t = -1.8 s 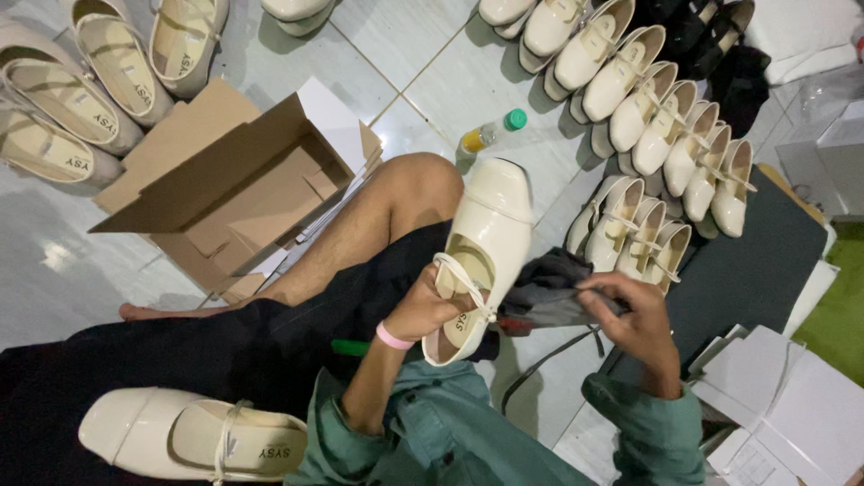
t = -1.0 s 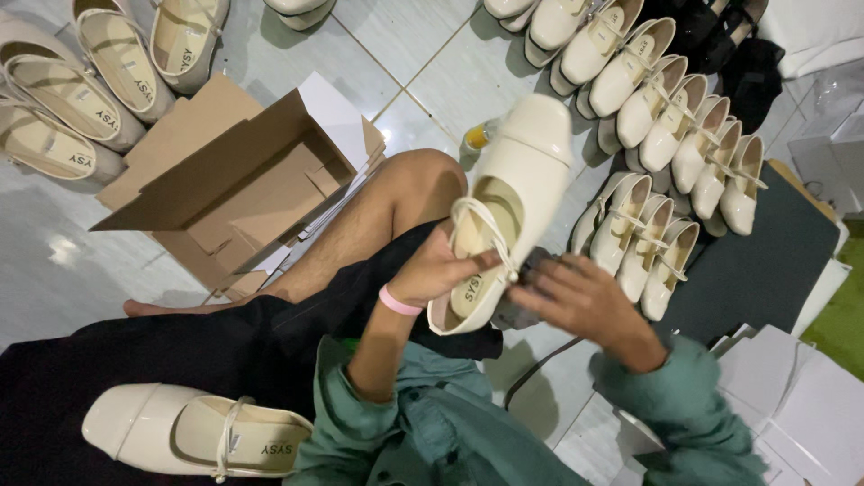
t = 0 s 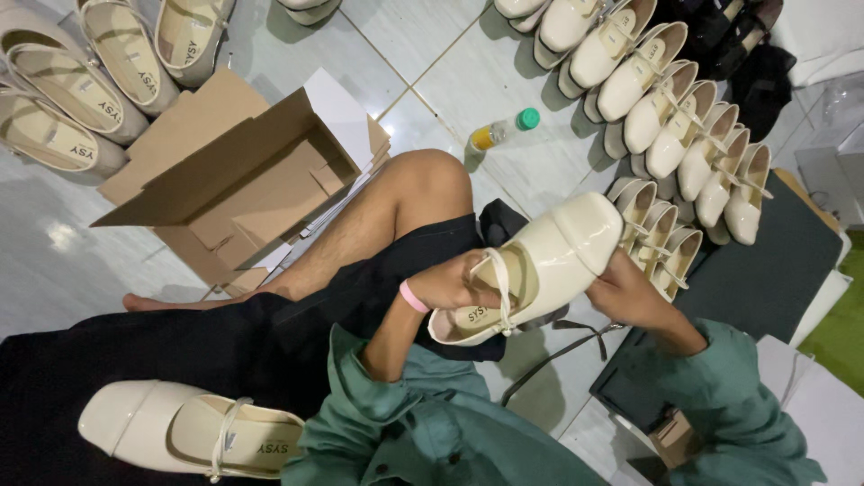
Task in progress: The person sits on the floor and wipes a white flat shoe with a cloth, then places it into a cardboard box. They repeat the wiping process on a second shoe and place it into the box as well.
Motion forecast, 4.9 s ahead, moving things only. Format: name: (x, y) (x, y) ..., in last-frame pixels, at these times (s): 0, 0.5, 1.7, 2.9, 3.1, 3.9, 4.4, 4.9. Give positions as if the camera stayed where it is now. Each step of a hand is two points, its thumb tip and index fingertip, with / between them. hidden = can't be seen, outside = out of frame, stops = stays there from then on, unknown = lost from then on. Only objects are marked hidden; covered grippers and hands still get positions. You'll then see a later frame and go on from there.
cream Mary Jane flat shoe: (529, 267) (470, 214) (479, 233) (371, 258) (358, 256) (390, 235) (391, 250) (382, 247)
gray wiping cloth: (543, 311) (540, 287) (541, 290) (503, 189) (517, 192) (517, 203) (525, 182) (492, 267)
small bottle with green cap: (504, 130) (504, 130) (504, 130) (492, 138) (520, 134) (547, 141) (504, 148) (488, 158)
left hand: (505, 311)/(522, 281) (460, 264)/(471, 237) (472, 269)/(484, 242) (350, 268)/(395, 255) (343, 270)/(380, 247) (398, 265)/(379, 234) (375, 252)/(380, 213) (411, 315)/(367, 270)
right hand: (571, 276)/(556, 255) (573, 315)/(593, 311) (586, 291)/(541, 247) (518, 110)/(532, 114) (567, 123)/(553, 136) (590, 136)/(573, 114) (512, 139)/(529, 135) (476, 263)/(478, 251)

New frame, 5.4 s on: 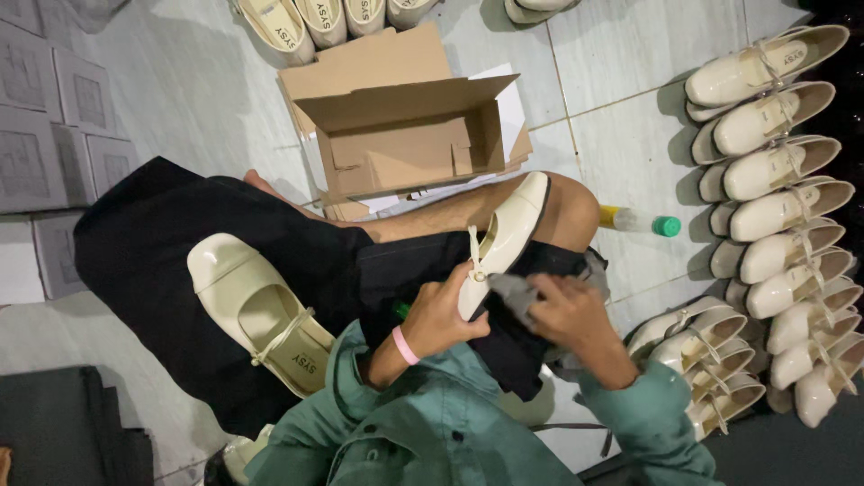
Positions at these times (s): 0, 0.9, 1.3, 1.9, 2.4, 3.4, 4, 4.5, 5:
cream Mary Jane flat shoe: (505, 243) (507, 244) (510, 244) (504, 252) (516, 258) (514, 272) (515, 273) (522, 285) (520, 282)
gray wiping cloth: (547, 300) (547, 299) (553, 274) (558, 274) (572, 279) (568, 276) (574, 270) (565, 296) (557, 312)
left hand: (486, 313)/(477, 255) (490, 315)/(486, 272) (492, 319)/(494, 270) (469, 230)/(505, 225) (558, 332)/(531, 258) (548, 330)/(533, 286) (548, 327)/(541, 280) (524, 330)/(527, 319) (537, 321)/(544, 299)
right hand: (532, 308)/(543, 304) (537, 301)/(551, 299) (537, 277)/(554, 279) (544, 265)/(556, 266) (561, 269)/(568, 268) (558, 273)/(572, 270) (564, 260)/(571, 266) (548, 302)/(573, 298) (550, 322)/(578, 313)

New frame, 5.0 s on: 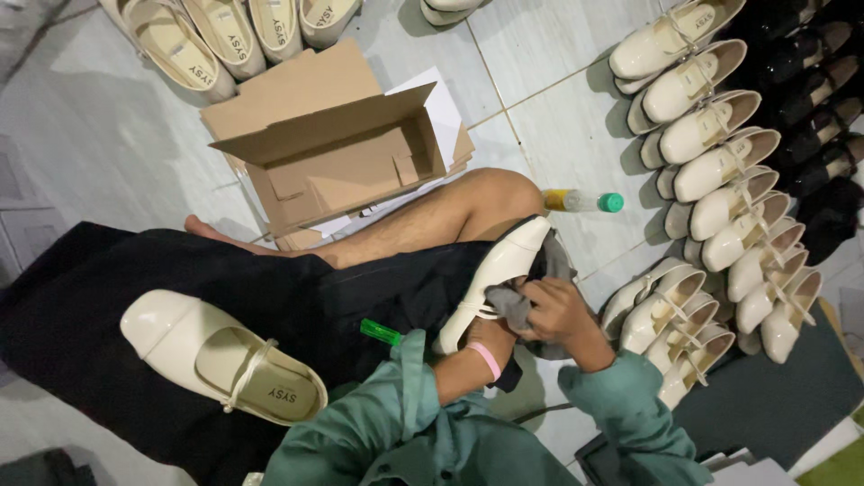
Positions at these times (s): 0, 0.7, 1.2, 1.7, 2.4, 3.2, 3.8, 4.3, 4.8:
cream Mary Jane flat shoe: (490, 281) (492, 286) (484, 268) (477, 291) (478, 300) (490, 318) (473, 279) stops
gray wiping cloth: (527, 308) (536, 293) (552, 260) (553, 313) (552, 291) (556, 280) (527, 255) (510, 290) (539, 270)
left hand: (513, 317)/(517, 293) (503, 329)/(504, 315) (518, 326)/(512, 275) (522, 361)/(513, 303) (512, 361)/(510, 313) (465, 379)/(456, 331) (476, 374)/(434, 292) (468, 358)/(438, 288) (443, 343)/(437, 284)
right hand: (522, 319)/(547, 306) (525, 293)/(542, 289) (519, 257)/(542, 248) (514, 318)/(541, 295) (534, 295)/(554, 283) (534, 272)/(541, 265) (505, 260)/(514, 246) (483, 313)/(503, 294) (519, 284)/(525, 277)

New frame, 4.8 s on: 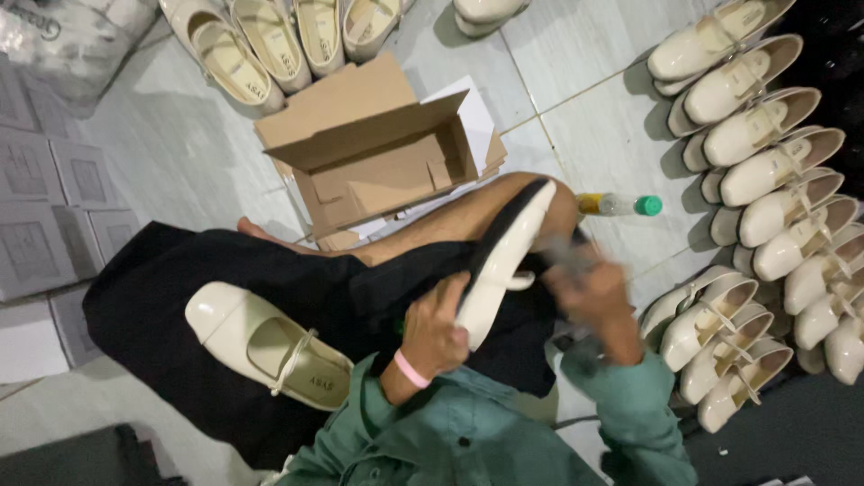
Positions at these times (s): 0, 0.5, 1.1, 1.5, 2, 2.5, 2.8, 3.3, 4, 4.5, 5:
cream Mary Jane flat shoe: (505, 262) (500, 248) (483, 241) (488, 251) (488, 247) (496, 242) (498, 244) (488, 224) (429, 272) (404, 274) (390, 276)
gray wiping cloth: (570, 263) (615, 251) (607, 258) (609, 266) (619, 271) (535, 302) (536, 299) (552, 311) (513, 349) (491, 345) (494, 329)
small bottle with green cap: (618, 205) (615, 206) (646, 219) (661, 213) (628, 211) stops
left hand: (470, 323)/(467, 271) (448, 290)/(467, 256) (416, 268)/(464, 260) (442, 290)/(464, 259) (453, 296)/(461, 262) (465, 296)/(461, 264) (463, 292)/(463, 265) (448, 247)/(463, 255) (398, 289)/(425, 287) (376, 278)/(399, 280) (353, 288)/(384, 287)
right hand: (549, 277)/(556, 270) (617, 201)/(656, 199) (691, 221)/(665, 219) (702, 220)/(690, 225) (636, 238)/(649, 235) (501, 321)/(515, 298) (495, 319)/(515, 303) (485, 323)/(507, 311) (436, 360)/(463, 344) (428, 356)/(456, 340) (415, 351)/(449, 341)

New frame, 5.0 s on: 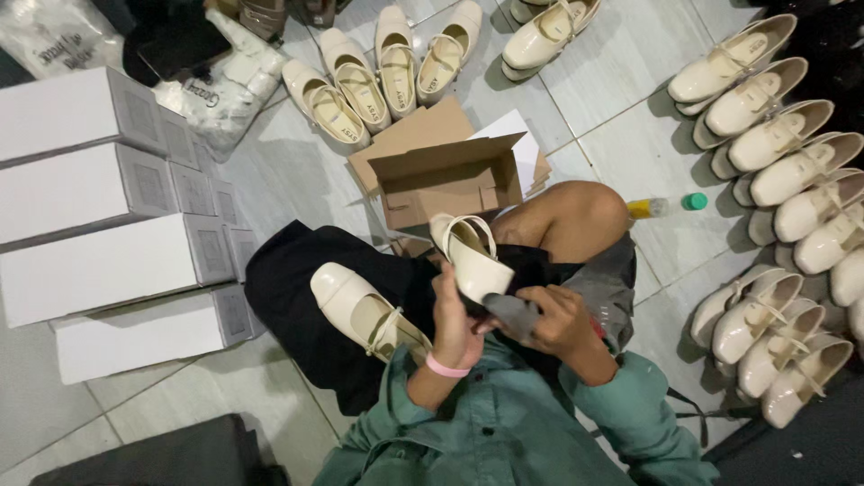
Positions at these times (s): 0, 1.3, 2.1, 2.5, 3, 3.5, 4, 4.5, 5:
cream Mary Jane flat shoe: (473, 262) (496, 273) (507, 291) (504, 292) (509, 294) (558, 290) (521, 275) (519, 287) (522, 285)
gray wiping cloth: (567, 300) (593, 293) (590, 318) (585, 311) (591, 305) (658, 326) (580, 276) (560, 284) (557, 283)
left hand: (443, 271)/(467, 273) (461, 285)/(495, 287) (460, 306)/(473, 297) (492, 327)/(471, 279) (485, 332)/(484, 295) (533, 374)/(510, 339) (502, 311)/(503, 290) (493, 319)/(492, 299) (493, 316)/(497, 296)
right hand: (498, 323)/(527, 314) (509, 297)/(534, 295) (501, 381)/(530, 369) (536, 323)/(540, 322) (534, 321)/(539, 315) (637, 333)/(640, 323) (542, 289)/(548, 291) (532, 304)/(547, 306) (525, 298)/(541, 300)

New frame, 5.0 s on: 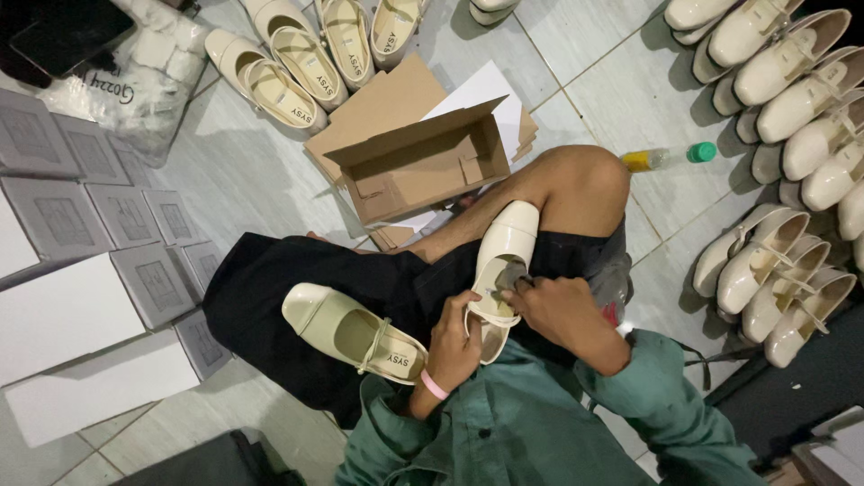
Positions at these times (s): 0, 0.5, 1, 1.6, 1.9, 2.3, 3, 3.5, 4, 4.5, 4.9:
cream Mary Jane flat shoe: (501, 278) (498, 276) (499, 277) (441, 266) (421, 284) (356, 390) (375, 344) (325, 442) (323, 401) (346, 363) (364, 318)
cream Mary Jane flat shoe: (354, 333) (354, 333) (354, 333) (354, 333) (354, 333) (354, 333) (355, 357) (383, 441) (359, 386) (378, 359) (393, 315)
gray wiping cloth: (537, 279) (528, 284) (535, 279) (514, 316) (514, 316) hidden hidden hidden hidden hidden hidden
left hand: (473, 315)/(474, 294) (475, 316)/(473, 292) (480, 315)/(476, 294) (445, 331)/(392, 284) (445, 339)/(385, 318) (420, 440)/outside (447, 386)/(403, 388) outside outside/(277, 451) (372, 426)/(285, 426) (372, 383)/(298, 378)
right hand: (505, 294)/(523, 291) (500, 300)/(510, 294) (510, 286)/(521, 280) (522, 254)/(519, 207) (464, 307)/(434, 261) (348, 312)/(335, 351) (359, 306)/(340, 329) (340, 350)/(281, 381) (404, 350)/(318, 332) (428, 321)/(348, 312) (438, 278)/(396, 254)

